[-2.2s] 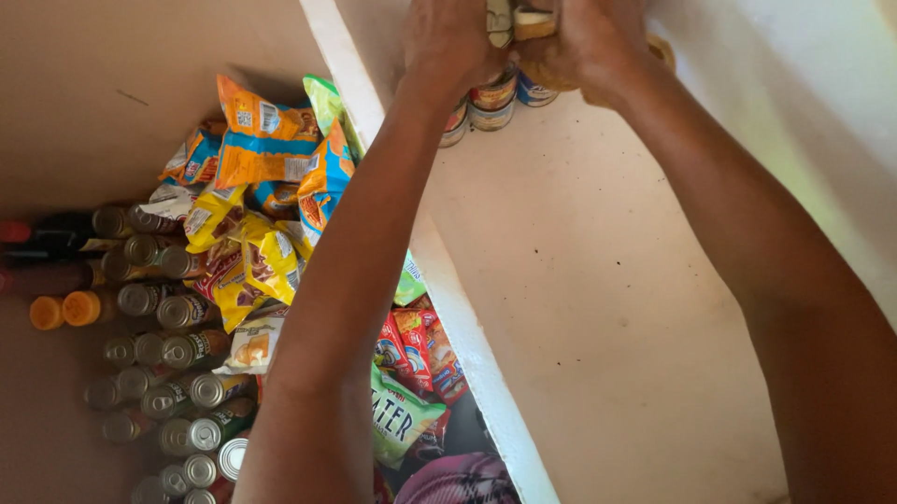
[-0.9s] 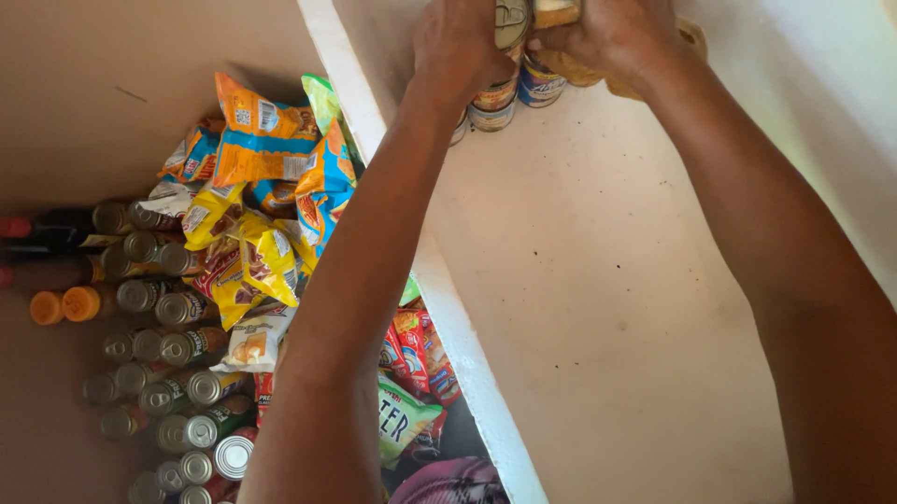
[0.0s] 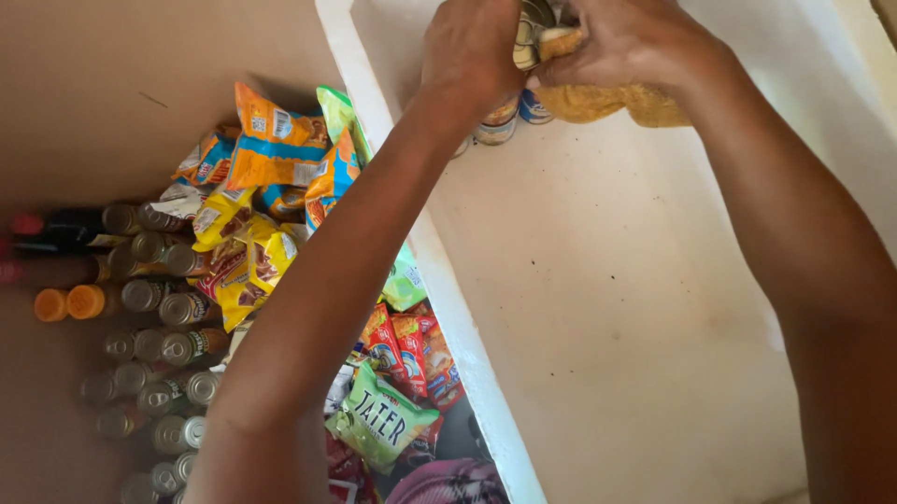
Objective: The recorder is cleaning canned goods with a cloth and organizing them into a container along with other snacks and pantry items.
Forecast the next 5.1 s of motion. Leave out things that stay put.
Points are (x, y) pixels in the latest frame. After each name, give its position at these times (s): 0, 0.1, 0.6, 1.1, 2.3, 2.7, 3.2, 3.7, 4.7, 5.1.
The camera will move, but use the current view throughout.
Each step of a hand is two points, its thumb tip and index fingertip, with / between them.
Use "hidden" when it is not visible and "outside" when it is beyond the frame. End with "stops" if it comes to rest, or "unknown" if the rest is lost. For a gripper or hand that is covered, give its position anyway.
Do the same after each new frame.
orange cleaning cloth: (596, 95) (607, 90) (732, 116) (696, 171) hidden hidden (689, 83) (352, 100) (50, 463) outside
pull-tab can with orange-red label: (527, 42) (539, 34) (682, 57) (660, 117) (636, 110) (638, 106) (611, 145) (611, 145) hidden hidden
left hand: (537, 73)/(519, 1) (545, 72)/outside (656, 86)/(659, 4) (660, 133)/(642, 101) (624, 143)/(620, 118) (620, 140)/(624, 116) (642, 16)/outside (251, 33)/outside outside outside
right hand: (539, 88)/(547, 10) (546, 85)/(549, 0) (667, 107)/(702, 15) (673, 147)/(675, 107) (636, 135)/(662, 89) (637, 130)/(669, 86) outside/(668, 4) (213, 4)/outside outside outside

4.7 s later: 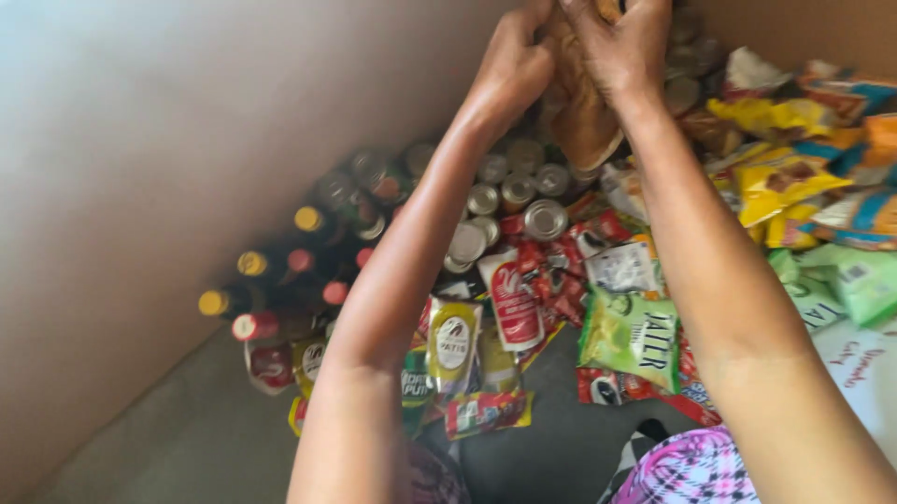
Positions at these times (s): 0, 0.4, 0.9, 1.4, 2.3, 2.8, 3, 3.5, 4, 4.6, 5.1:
orange cleaning cloth: (579, 91) (495, 111) (486, 167) (494, 169) (551, 79) (534, 55) (533, 65) (612, 27) (589, 64) (606, 29) (620, 87)
pull-tab can with red and yellow label: hidden hidden hidden hidden (526, 88) (540, 97) (545, 99) (556, 74) (560, 72) (574, 31) (608, 21)
left hand: (552, 32)/(567, 19) (449, 114)/(452, 93) (442, 147)/(445, 137) (447, 150)/(451, 131) (554, 125)/(529, 71) (579, 120)/(561, 93) (577, 125)/(568, 80) (579, 113)/(570, 42) (589, 102)/(566, 31) (587, 70)/outside (598, 78)/outside
right hand: outside (476, 46)/(490, 28) (454, 166)/(462, 124) (470, 165)/(474, 119) (572, 21)/(579, 3) (532, 41)/(558, 51) (542, 38)/(560, 62) outside outside/(574, 4) outside outside

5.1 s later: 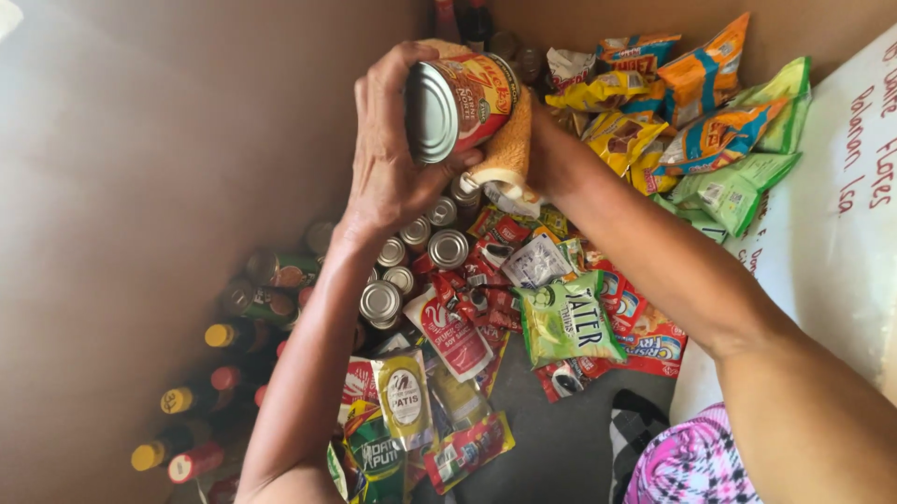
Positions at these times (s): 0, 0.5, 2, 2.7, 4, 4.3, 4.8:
orange cleaning cloth: (507, 147) (470, 65) (488, 93) (519, 152) (621, 181) (730, 198) outside
pull-tab can with red and yellow label: (462, 105) (447, 111) (447, 119) (470, 128) (533, 138) (642, 130) outside
left hand: (476, 154)/(416, 54) (471, 143)/(427, 66) (481, 159)/(418, 72) (489, 168)/(441, 68) (535, 181)/(514, 91) (623, 183)/(635, 74) (893, 131)/outside
right hand: (488, 44)/(444, 46) (479, 31)/(461, 22) (495, 12)/(483, 7) (498, 55)/(458, 68) (565, 141)/(561, 118) (674, 139)/(641, 124) outside

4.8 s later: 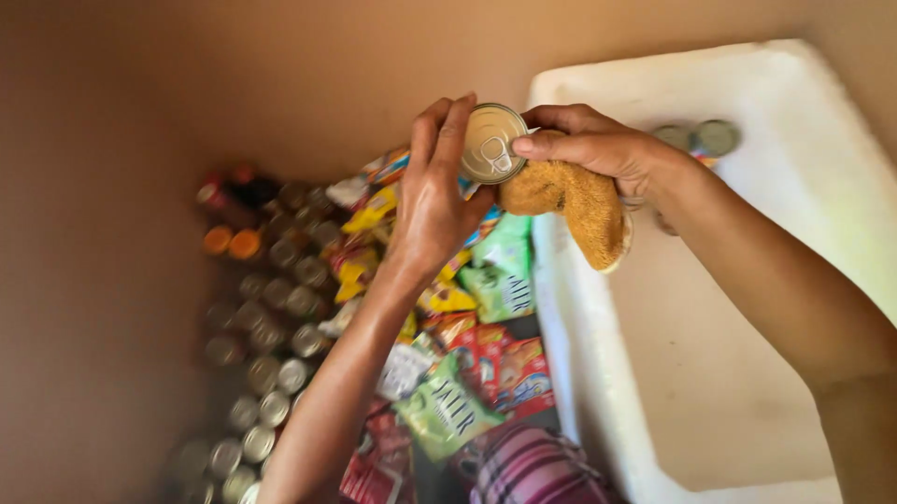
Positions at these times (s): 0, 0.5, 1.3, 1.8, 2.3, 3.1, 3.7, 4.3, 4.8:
orange cleaning cloth: (572, 199) (774, 208) (705, 272) (680, 276) (687, 278) (688, 275) (697, 274) (644, 152) (379, 227)
pull-tab can with red and yellow label: (492, 144) (699, 138) (669, 220) (652, 235) (658, 238) (657, 234) (664, 230) (664, 230) hidden
left hand: (486, 187)/(465, 96) (699, 171)/(750, 77) (679, 215)/(681, 185) (659, 234)/(664, 218) (660, 232)/(662, 229) (659, 228)/(653, 214) (663, 223)/(660, 224) (615, 85)/(590, 49) (320, 182)/(330, 176)
right hand: (518, 146)/(504, 139) (758, 137)/(735, 132) (707, 228)/(695, 227) (686, 233)/(672, 240) (693, 232)/(684, 245) (691, 230)/(682, 244) (700, 228)/(684, 240) (666, 81)/(624, 79) (345, 176)/(325, 176)

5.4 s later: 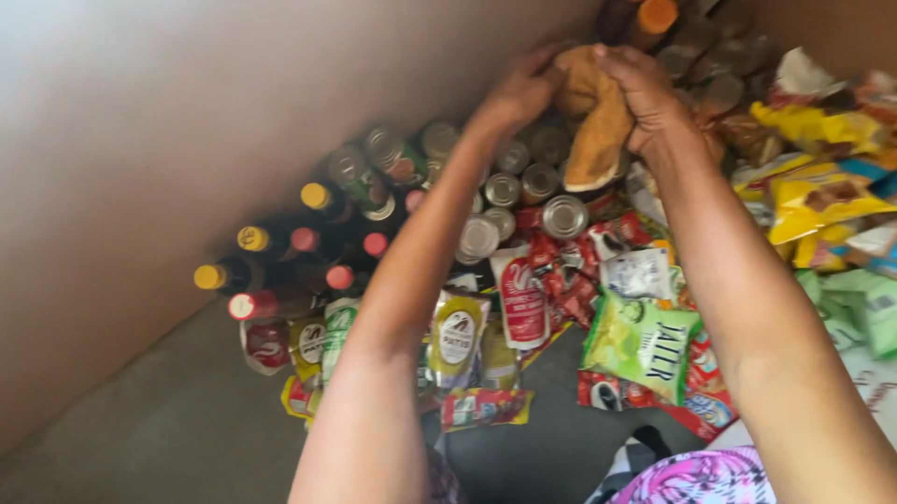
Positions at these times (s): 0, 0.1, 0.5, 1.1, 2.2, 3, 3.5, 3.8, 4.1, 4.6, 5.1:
orange cleaning cloth: (594, 115) (550, 124) (498, 185) (503, 206) (592, 110) (597, 96) (595, 106) (592, 76) (600, 84) (594, 53) (674, 46)
pull-tab can with blue, red and yellow label: hidden hidden hidden hidden (548, 103) (553, 96) (559, 104) (558, 74) (559, 43) (551, 27) outside
left hand: (558, 73)/(568, 50) (511, 86)/(515, 66) (490, 143)/(493, 129) (483, 151)/(481, 147) (572, 132)/(570, 84) (584, 123)/(585, 60) (575, 135)/(572, 51) (586, 112)/(560, 41) (591, 85)/(556, 7) (581, 62)/outside (609, 53)/outside
right hand: (600, 52)/(589, 56) (547, 65)/(544, 70) (483, 135)/(488, 109) (485, 169)/(493, 164) (611, 57)/(596, 67) (566, 61)/(561, 60) (578, 69)/(566, 68) (572, 38)/(599, 56) (628, 3)/(614, 25) outside outside

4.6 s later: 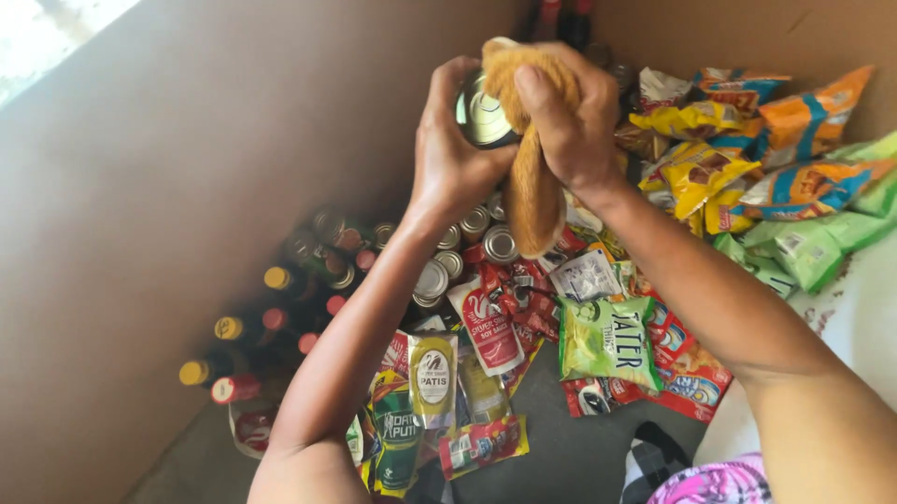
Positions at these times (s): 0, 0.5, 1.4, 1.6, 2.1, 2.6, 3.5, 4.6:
orange cleaning cloth: (533, 133) (608, 113) (561, 134) (583, 156) (566, 111) (600, 158) (725, 175) outside
pull-tab can with blue, red and yellow label: (489, 112) (524, 85) (527, 77) (541, 92) (515, 80) (559, 133) (641, 72) outside
left hand: (525, 138)/(471, 62) (546, 131)/(498, 50) (553, 114)/(488, 16) (561, 133)/(513, 31) (536, 124)/(486, 30) (581, 144)/(561, 98) (635, 116)/(627, 17) outside
right hand: (527, 74)/(508, 55) (588, 18)/(548, 30) (559, 107)/(547, 84) (556, 98)/(539, 88) (570, 60)/(563, 69) (551, 68)/(572, 89) (633, 121)/(665, 35) outside

